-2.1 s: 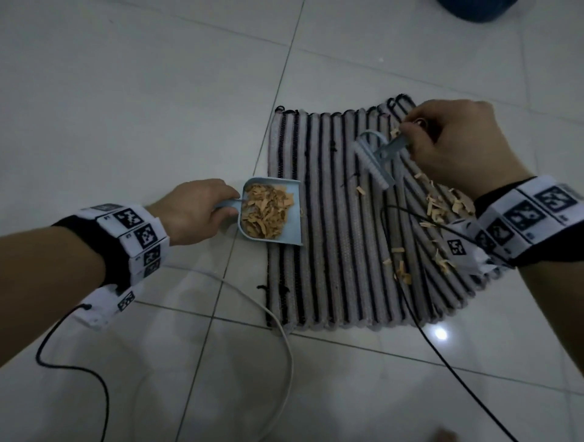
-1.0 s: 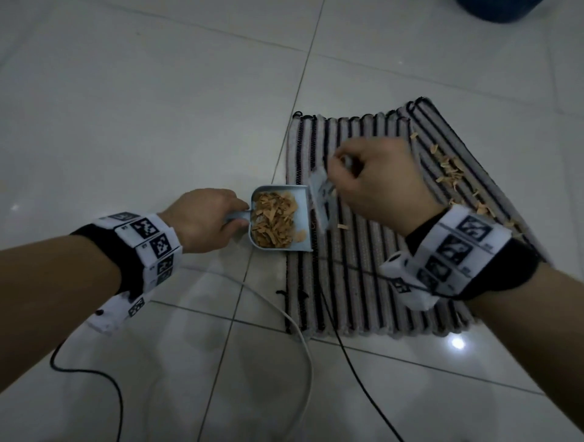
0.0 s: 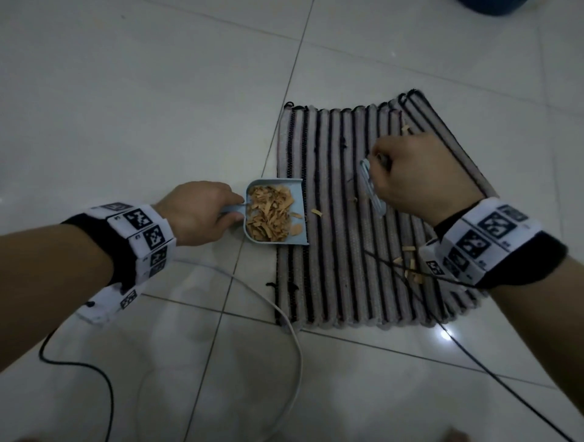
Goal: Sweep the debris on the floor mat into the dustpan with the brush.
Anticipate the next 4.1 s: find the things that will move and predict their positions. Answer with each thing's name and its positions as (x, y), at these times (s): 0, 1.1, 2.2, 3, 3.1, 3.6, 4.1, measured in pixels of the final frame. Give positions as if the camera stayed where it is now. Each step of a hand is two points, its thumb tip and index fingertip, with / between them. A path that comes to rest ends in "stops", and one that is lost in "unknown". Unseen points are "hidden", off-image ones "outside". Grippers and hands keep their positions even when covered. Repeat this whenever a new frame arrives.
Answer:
small light blue dustpan: (275, 211) (276, 213) (267, 214) (260, 215) (262, 215) (260, 218) (261, 221)
small light blue hand brush: (372, 187) (342, 193) (320, 185) (326, 191) (322, 201) (316, 223) (323, 196)
pile of tan wood chips: (270, 212) (271, 214) (262, 215) (256, 216) (258, 216) (255, 219) (257, 221)
left hand: (242, 215)/(242, 203) (243, 217)/(243, 207) (235, 216)/(233, 208) (228, 219)/(227, 211) (228, 218)/(228, 206) (228, 219)/(226, 215) (225, 221)/(225, 213)
right hand: (375, 152)/(385, 172) (355, 156)/(361, 175) (343, 139)/(343, 160) (350, 141)/(351, 163) (344, 155)/(344, 176) (320, 192)/(333, 210) (351, 156)/(349, 175)

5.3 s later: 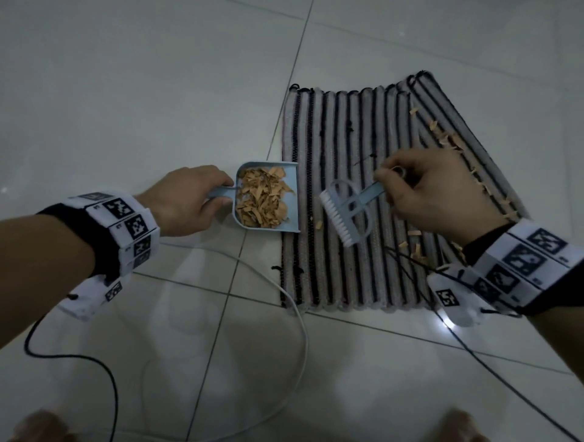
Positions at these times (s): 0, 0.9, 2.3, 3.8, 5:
small light blue dustpan: (266, 196) (284, 198) (304, 204) (350, 210) (336, 229)
small light blue hand brush: (351, 208) (367, 191) (479, 212) (456, 238) (435, 232)
pile of tan wood chips: (262, 196) (281, 199) (301, 205) (346, 211) (333, 230)
left hand: (227, 197)/(226, 184) (250, 201)/(248, 190) (268, 204)/(265, 194) (323, 203)/(322, 197) (309, 228)/(304, 221)
right hand: (381, 166)/(382, 180) (377, 159)/(384, 174) (510, 167)/(509, 178) (474, 196)/(476, 211) (457, 204)/(456, 213)

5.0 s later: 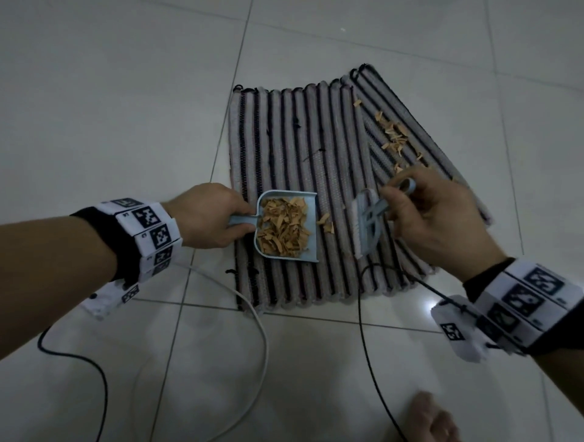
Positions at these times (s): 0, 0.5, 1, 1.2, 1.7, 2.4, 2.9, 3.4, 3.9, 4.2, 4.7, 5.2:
small light blue dustpan: (286, 225) (283, 225) (274, 219) (273, 220) (273, 226) (271, 228) (265, 220) (266, 245) (284, 243) (298, 253) (319, 319) (314, 322)
small light blue hand brush: (371, 218) (311, 215) (369, 268) (346, 268) (378, 225) (312, 216) (336, 206) (343, 343) (335, 330) (405, 343) (418, 349) (425, 354)
pile of tan wood chips: (283, 226) (278, 228) (269, 220) (269, 220) (268, 226) (266, 230) (260, 221) (262, 245) (279, 244) (294, 253) (315, 318) (309, 322)
left hand: (256, 226)/(254, 221) (257, 227)/(253, 221) (243, 215)/(242, 214) (239, 216)/(244, 212) (240, 223)/(244, 215) (240, 227)/(244, 218) (226, 222)/(233, 208) (231, 243)/(235, 233) (247, 244)/(248, 230) (262, 252)/(265, 233) (289, 315)/(295, 296) (284, 326)/(285, 307)
right hand: (387, 188)/(389, 197) (301, 217)/(313, 218) (376, 230)/(376, 243) (343, 233)/(345, 244) (388, 188)/(386, 195) (307, 182)/(319, 190) (378, 161)/(369, 178) (384, 314)/(377, 332) (378, 301)/(371, 316) (456, 318)/(443, 330) (466, 323)/(455, 334) (477, 336)/(462, 341)

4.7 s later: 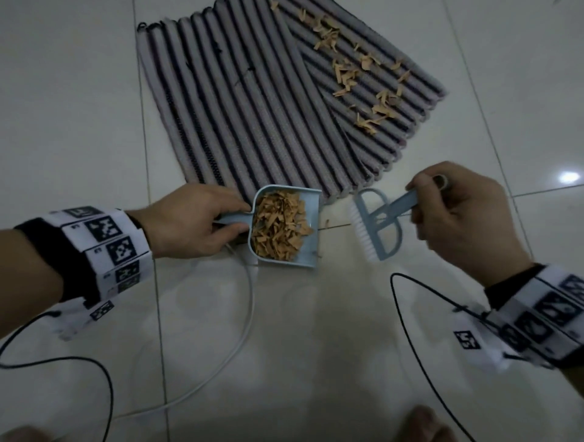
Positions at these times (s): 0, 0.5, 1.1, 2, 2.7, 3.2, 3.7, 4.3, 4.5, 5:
small light blue dustpan: (284, 225) (279, 229) (274, 253) (272, 258) (304, 259) (311, 258) (309, 257) (304, 258) (285, 260) (282, 259)
small light blue hand brush: (382, 220) (390, 222) (400, 227) (375, 225) (409, 225) (376, 249) (411, 222) (387, 237) (360, 254) (346, 251)
pile of tan wood chips: (279, 225) (274, 230) (270, 254) (267, 258) (300, 261) (306, 260) (305, 259) (298, 259) (281, 263) (276, 261)
left hand: (249, 225)/(256, 213) (245, 236)/(249, 226) (242, 260)/(240, 257) (232, 262)/(240, 244) (273, 272)/(277, 264) (280, 270)/(282, 261) (279, 267)/(280, 259) (272, 270)/(275, 259) (255, 271)/(259, 261) (240, 261)/(247, 247)
right hand: (420, 175)/(413, 192) (431, 183)/(422, 197) (416, 202)/(417, 211) (416, 189)/(409, 203) (443, 198)/(438, 204) (422, 216)/(413, 229) (428, 206)/(427, 213) (423, 205)/(418, 215) (398, 222)/(392, 233) (373, 238)/(365, 239)

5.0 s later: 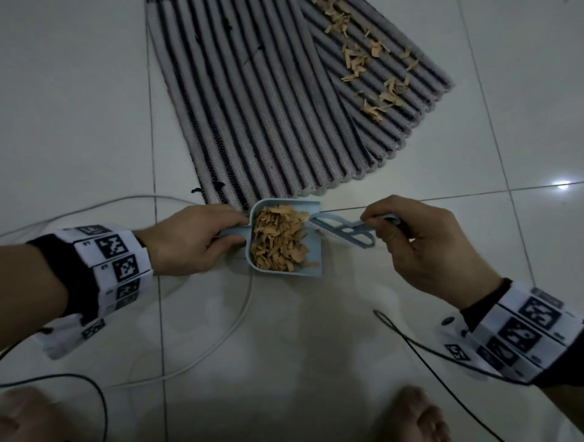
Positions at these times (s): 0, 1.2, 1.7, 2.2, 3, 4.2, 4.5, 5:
small light blue dustpan: (284, 237) (283, 182) (287, 209) (288, 198) (283, 234) (270, 236) (265, 241) (248, 238)
small light blue hand brush: (349, 229) (367, 204) (380, 187) (386, 172) (350, 222) (350, 225) (316, 241) (331, 225)
pile of tan wood chips: (278, 238) (277, 186) (281, 212) (281, 201) (277, 237) (264, 239) (260, 244) (243, 241)
left hand: (244, 235)/(250, 224) (238, 195)/(241, 188) (246, 216)/(248, 207) (245, 207)/(248, 196) (250, 246)/(252, 241) (237, 249)/(233, 245) (233, 253)/(231, 250) (207, 256)/(212, 242)
right hand: (375, 217)/(367, 218) (435, 209)/(412, 208) (453, 168)/(433, 174) (440, 152)/(425, 156) (385, 190)/(382, 205) (369, 198)/(369, 209) (332, 215)/(336, 227) (367, 187)/(361, 201)

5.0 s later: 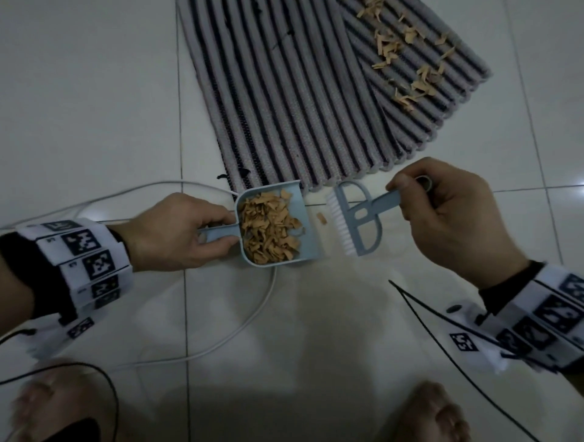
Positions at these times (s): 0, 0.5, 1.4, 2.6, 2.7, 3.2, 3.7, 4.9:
small light blue dustpan: (275, 224) (298, 228) (334, 221) (289, 47) (277, 25) outside outside outside
small light blue hand brush: (360, 214) (411, 218) (429, 209) outside outside outside outside outside
pile of tan wood chips: (269, 227) (292, 230) (329, 222) (283, 53) (270, 31) outside outside outside
left hand: (235, 240)/(238, 227) (262, 237)/(265, 230) (305, 228)/(298, 226) (250, 62)/(247, 66) (235, 36)/(235, 49) outside outside outside
right hand: (401, 176)/(393, 191) (455, 185)/(447, 198) (478, 166)/(467, 185) outside outside outside outside outside

